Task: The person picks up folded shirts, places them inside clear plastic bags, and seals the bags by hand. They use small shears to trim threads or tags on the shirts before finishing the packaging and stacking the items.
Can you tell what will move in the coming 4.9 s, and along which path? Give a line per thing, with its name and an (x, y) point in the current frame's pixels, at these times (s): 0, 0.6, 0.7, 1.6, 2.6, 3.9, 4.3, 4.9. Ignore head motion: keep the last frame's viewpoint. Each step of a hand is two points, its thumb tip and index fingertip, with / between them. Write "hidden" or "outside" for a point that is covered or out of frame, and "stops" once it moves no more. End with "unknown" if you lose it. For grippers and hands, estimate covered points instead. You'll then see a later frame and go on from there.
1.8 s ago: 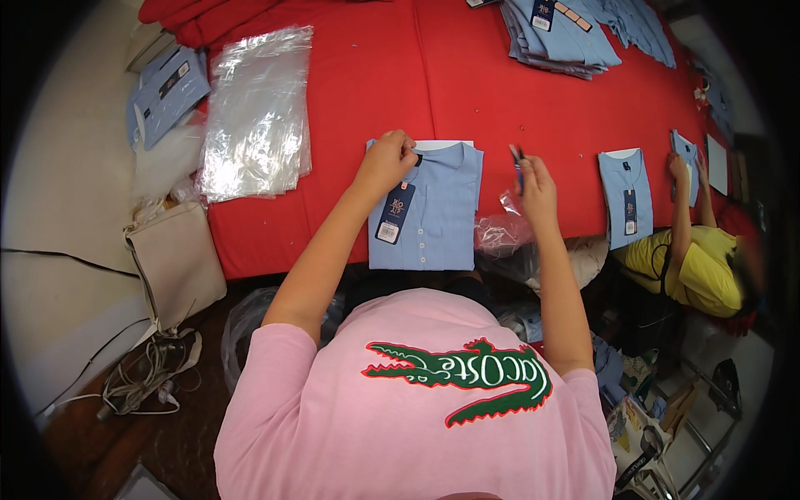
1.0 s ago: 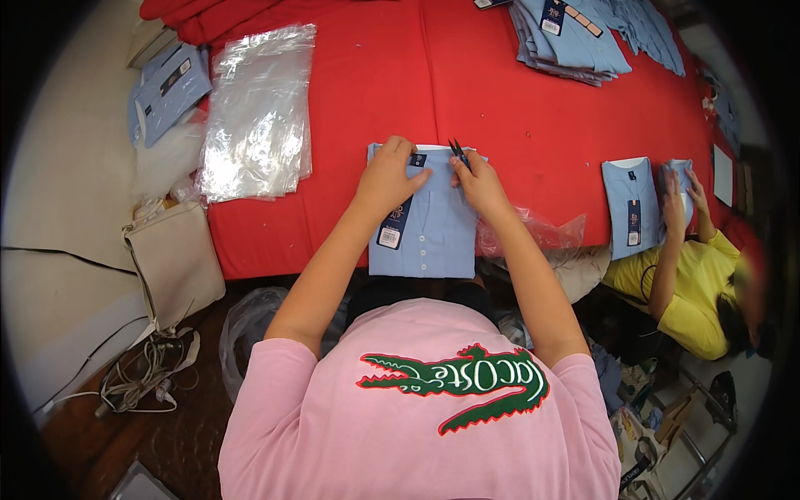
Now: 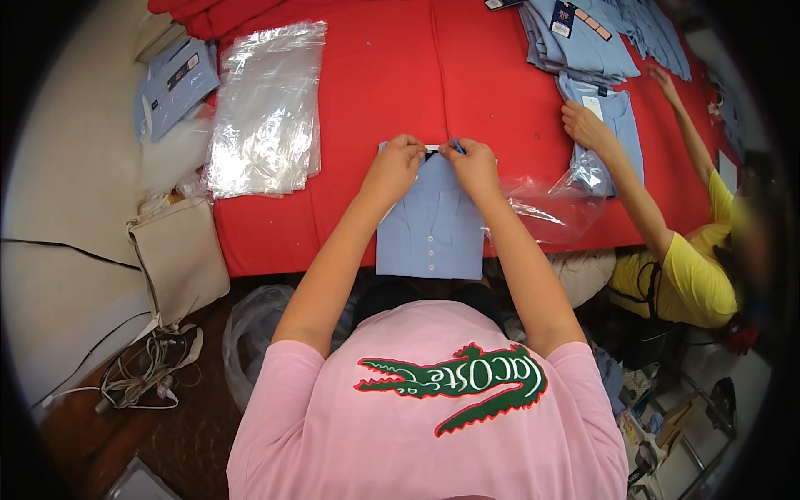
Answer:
small blue thread shears: (458, 147) (460, 146) (462, 147) (454, 162) (532, 163) (502, 195) (494, 193) (486, 191)
left hand: (422, 153)/(424, 152) (435, 150)/(429, 144) (433, 148)/(429, 145) (426, 140)/(426, 140) (380, 200)/(364, 183) (466, 186)/(463, 178) (469, 179)/(461, 169) (464, 176)/(463, 167)
right hand: (442, 148)/(446, 151) (445, 142)/(449, 148) (449, 146)/(458, 155) (442, 162)/(456, 172) (531, 191)/(544, 178) (489, 195)/(491, 198) (482, 198)/(485, 198) (476, 195)/(479, 192)

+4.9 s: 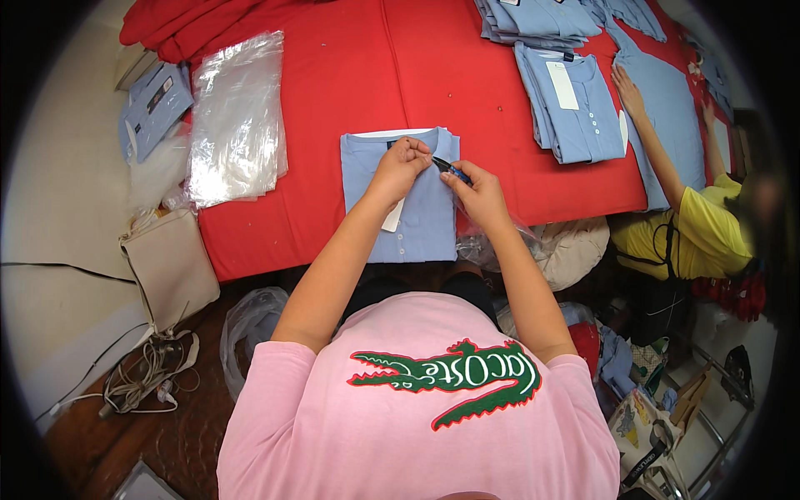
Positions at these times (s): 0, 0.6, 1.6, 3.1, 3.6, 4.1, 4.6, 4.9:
small blue thread shears: (452, 170) (516, 142) (513, 153) stops
clear plastic bag: (490, 245) (490, 245) (505, 323) (424, 329) (385, 303) (391, 271) (379, 280) (374, 282)
left hand: (430, 158)/(428, 150) (353, 159)/(347, 141) (459, 324)/(477, 288) (383, 266)/(383, 264) (345, 250)/(348, 252) (350, 204)/(352, 203) (357, 219)/(352, 215) (359, 221)/(356, 218)
right hand: (444, 176)/(447, 173) (505, 140)/(522, 139) (519, 244)/(512, 240) (457, 254)/(456, 250) (444, 234)/(447, 229) (460, 210)/(462, 208) (376, 190)/(394, 166) (418, 197)/(434, 173)

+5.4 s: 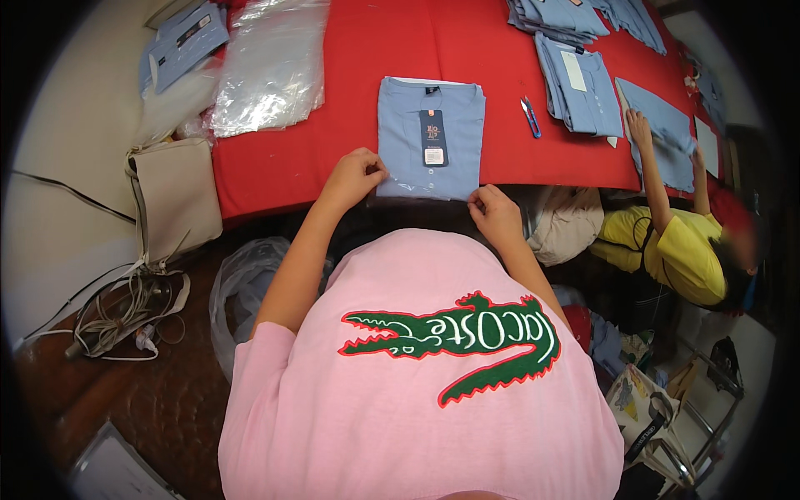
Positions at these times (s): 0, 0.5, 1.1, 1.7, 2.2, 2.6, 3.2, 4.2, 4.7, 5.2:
clear plastic bag: (425, 206) (428, 199) (426, 208) (432, 194) (432, 205) (433, 187) (434, 181) stops
left hand: (384, 175)/(381, 171) (377, 179)/(374, 177) (367, 187)/(365, 182) (390, 145)/(398, 125) (405, 157)/(428, 134) (396, 155)/(408, 134) (390, 143)/(385, 140) (452, 110)/(452, 92) (419, 157)/(415, 138) (409, 147)/(403, 142)
right hand: (471, 207)/(475, 200) (483, 166)/(481, 162) (470, 181)/(470, 176) (482, 159)/(481, 164) (482, 193)/(482, 192) (486, 155)/(487, 152) (486, 152)/(489, 148) (486, 141)/(491, 137) (480, 131)/(482, 127) (482, 132)/(488, 129)

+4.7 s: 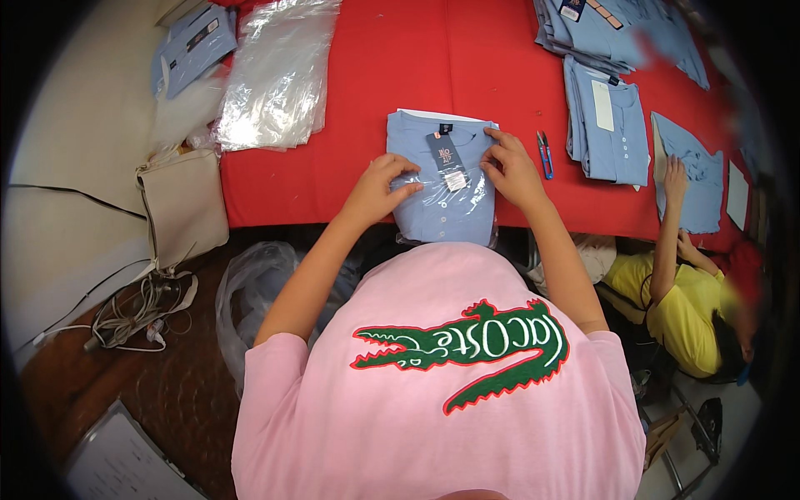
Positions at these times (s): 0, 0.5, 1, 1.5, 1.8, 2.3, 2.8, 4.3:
folded light blue shirt: (444, 176) (444, 172) (442, 188) (450, 40) outside (428, 131) (431, 67) (447, 105)
clear plastic bag: (444, 206) (444, 203) (441, 195) (446, 68) outside (430, 94) (432, 82) (444, 121)
left hand: (417, 190)/(416, 169) (410, 176)/(406, 169) (411, 138)/(405, 133) outside outside outside (378, 217)/(384, 212) (445, 82)/(447, 61)
right hand: (487, 165)/(491, 160) (490, 166)/(496, 164) (498, 143)/(498, 140) (560, 42)/(564, 35) outside outside (511, 202)/(511, 201) (470, 114)/(485, 87)

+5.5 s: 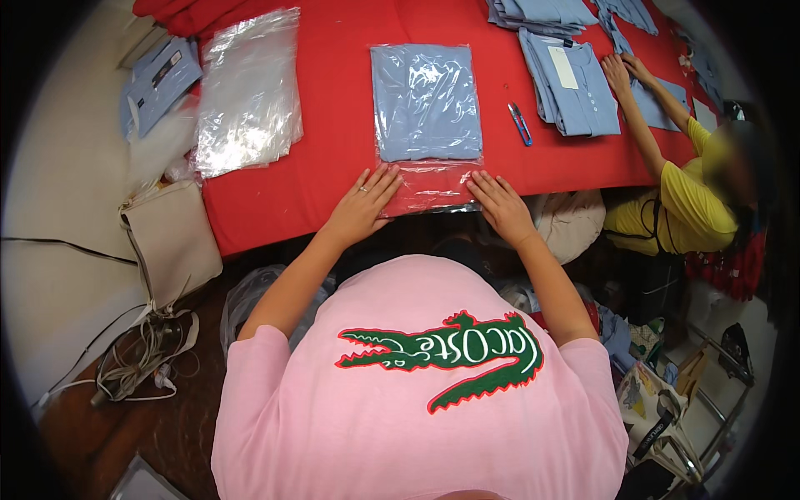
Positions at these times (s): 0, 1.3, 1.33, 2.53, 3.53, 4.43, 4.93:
folded light blue shirt: (426, 102) (429, 95) (427, 95) (420, 99) (118, 71) (145, 72) (145, 72)
clear plastic bag: (426, 125) (432, 94) (430, 93) (421, 98) (116, 72) (145, 72) (145, 72)
clear plastic bag: hidden hidden hidden hidden hidden (249, 83) (408, 9)
stack of clear plastic bags: (249, 96) (249, 96) (249, 96) (249, 96) (249, 96) (249, 96) (279, 116)
left hand: (391, 219)/(403, 179) (432, 133)/(429, 97) (434, 132)/(428, 94) (419, 93)/(393, 60) (141, 68)/(126, 52) (247, 121)/(260, 116) (294, 121)/(276, 98)
right hand: (484, 205)/(469, 180) (439, 130)/(447, 97) (438, 130)/(448, 96) (438, 80)/(429, 31) (375, 87)/(371, 83) (271, 135)/(232, 109) (483, 40)/(458, 40)

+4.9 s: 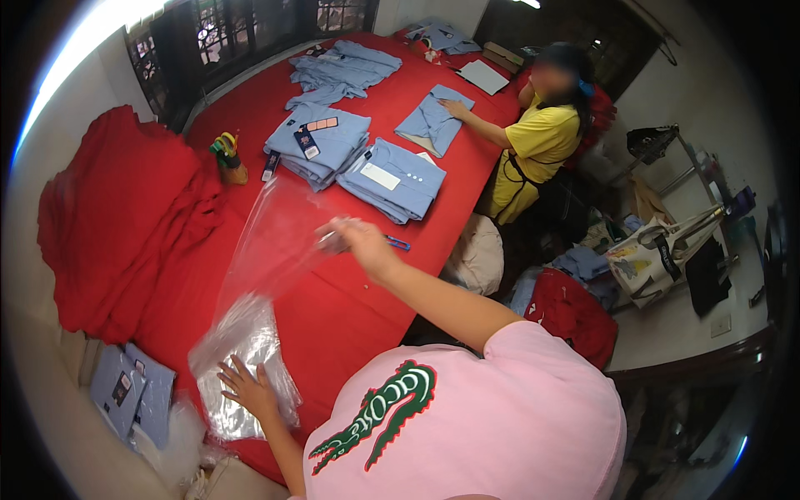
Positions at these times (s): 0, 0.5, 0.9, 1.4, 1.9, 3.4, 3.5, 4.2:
clear plastic bag: (278, 237) (346, 252) (365, 271) (349, 251) (352, 260) (534, 237) (543, 236) (348, 305)
stack of clear plastic bags: (245, 369) (260, 356) (274, 360) (273, 349) (270, 365) (237, 379) (234, 371) (228, 370)
left hand: (258, 365)/(231, 357) (273, 369)/(248, 354) (288, 369)/(263, 356) (285, 291)/(264, 276) (308, 323)/(294, 300) (208, 318)/(187, 312) (197, 325)/(170, 321) (308, 313)/(302, 307)
right hand: (335, 220)/(320, 233) (417, 172)/(396, 183) (434, 231)/(425, 234) (390, 253)/(388, 263) (366, 203)/(363, 249) (559, 210)/(553, 211) (569, 201)/(563, 197) (406, 353)/(393, 352)

